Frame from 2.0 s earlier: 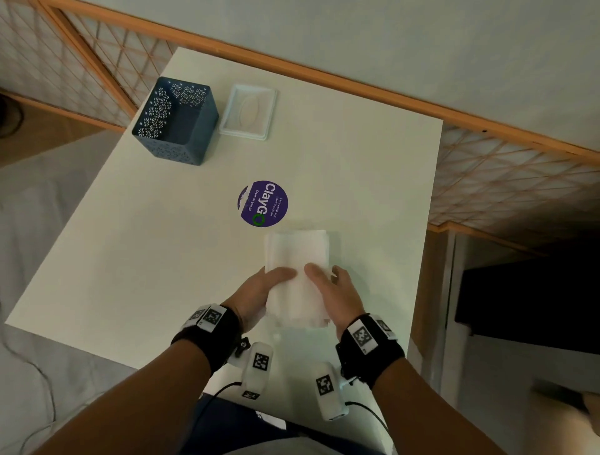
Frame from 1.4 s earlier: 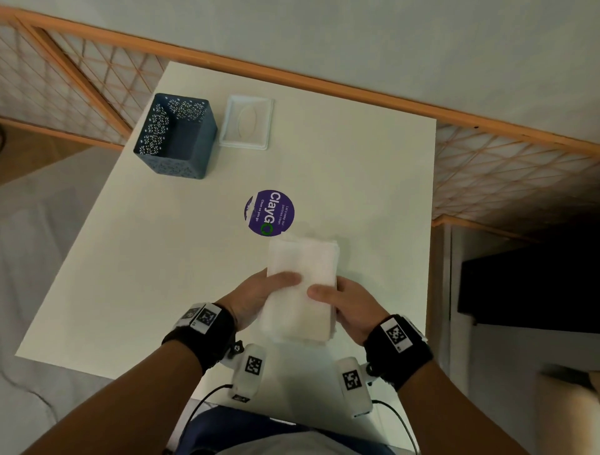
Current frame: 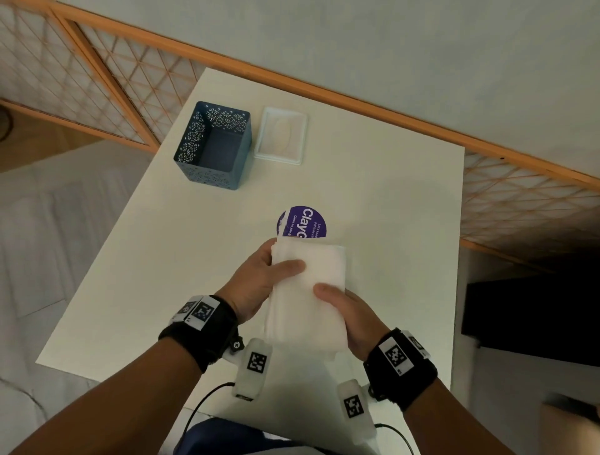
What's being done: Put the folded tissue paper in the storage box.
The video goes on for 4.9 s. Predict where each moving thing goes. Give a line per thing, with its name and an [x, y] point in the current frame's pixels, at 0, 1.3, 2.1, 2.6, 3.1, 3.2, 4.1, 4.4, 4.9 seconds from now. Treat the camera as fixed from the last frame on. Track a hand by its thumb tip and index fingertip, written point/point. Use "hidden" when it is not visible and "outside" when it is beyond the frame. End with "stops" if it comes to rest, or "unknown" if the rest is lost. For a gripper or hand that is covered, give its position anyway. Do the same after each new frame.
folded white tissue stack: [307, 294] [167, 87] [191, 99] [196, 110] [185, 106] [189, 110] [201, 118] [202, 115] [182, 94]
blue perforated storage box: [214, 145] [214, 145] [214, 145] [214, 139] [216, 139] [214, 137] [199, 119] [188, 111] [188, 111]
left hand: [304, 266]/[301, 248] [198, 99]/[199, 120] [205, 120]/[197, 122] [212, 125]/[202, 123] [225, 156]/[230, 131] [223, 159]/[233, 138] [241, 164]/[233, 145] [241, 161]/[233, 140] [201, 176]/[201, 162]
right hand: [314, 287]/[305, 280] [208, 99]/[224, 130] [227, 120]/[239, 125] [240, 116]/[247, 104] [244, 125]/[251, 125] [246, 127]/[255, 125] [257, 125]/[260, 118] [266, 117]/[270, 114] [290, 160]/[287, 153]

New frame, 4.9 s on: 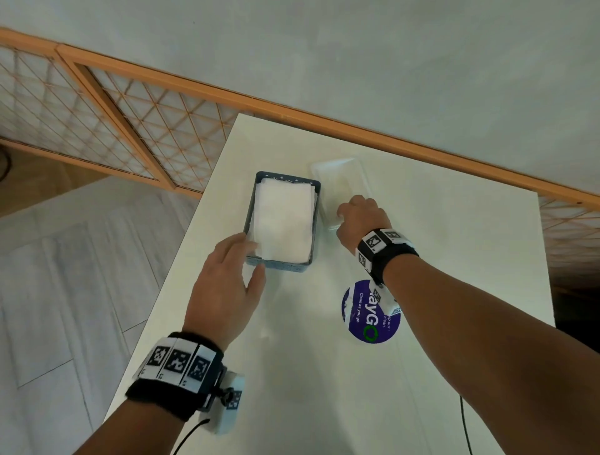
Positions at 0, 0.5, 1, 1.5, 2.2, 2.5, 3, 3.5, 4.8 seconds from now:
translucent lid with oval slot: [342, 190] [370, 193] [304, 186] [278, 213] [275, 219] [274, 219] [276, 217] [275, 216] [273, 224]
blue perforated storage box: [282, 223] [282, 223] [282, 223] [282, 223] [282, 223] [282, 223] [275, 234] stops
left hand: [260, 268]/[257, 248] [254, 243]/[254, 242] [287, 199]/[280, 206] [261, 216]/[260, 222] [246, 209]/[246, 216] [243, 219]/[234, 234] [247, 213]/[243, 203] [243, 217]/[244, 207] [246, 232]/[244, 248]
right hand: [349, 225]/[342, 214] [347, 219]/[349, 215] [296, 255]/[287, 243] [317, 211]/[320, 217] [308, 221]/[313, 230] [309, 219]/[313, 227] [311, 214]/[318, 221] [307, 211]/[315, 216] [308, 215]/[313, 221]

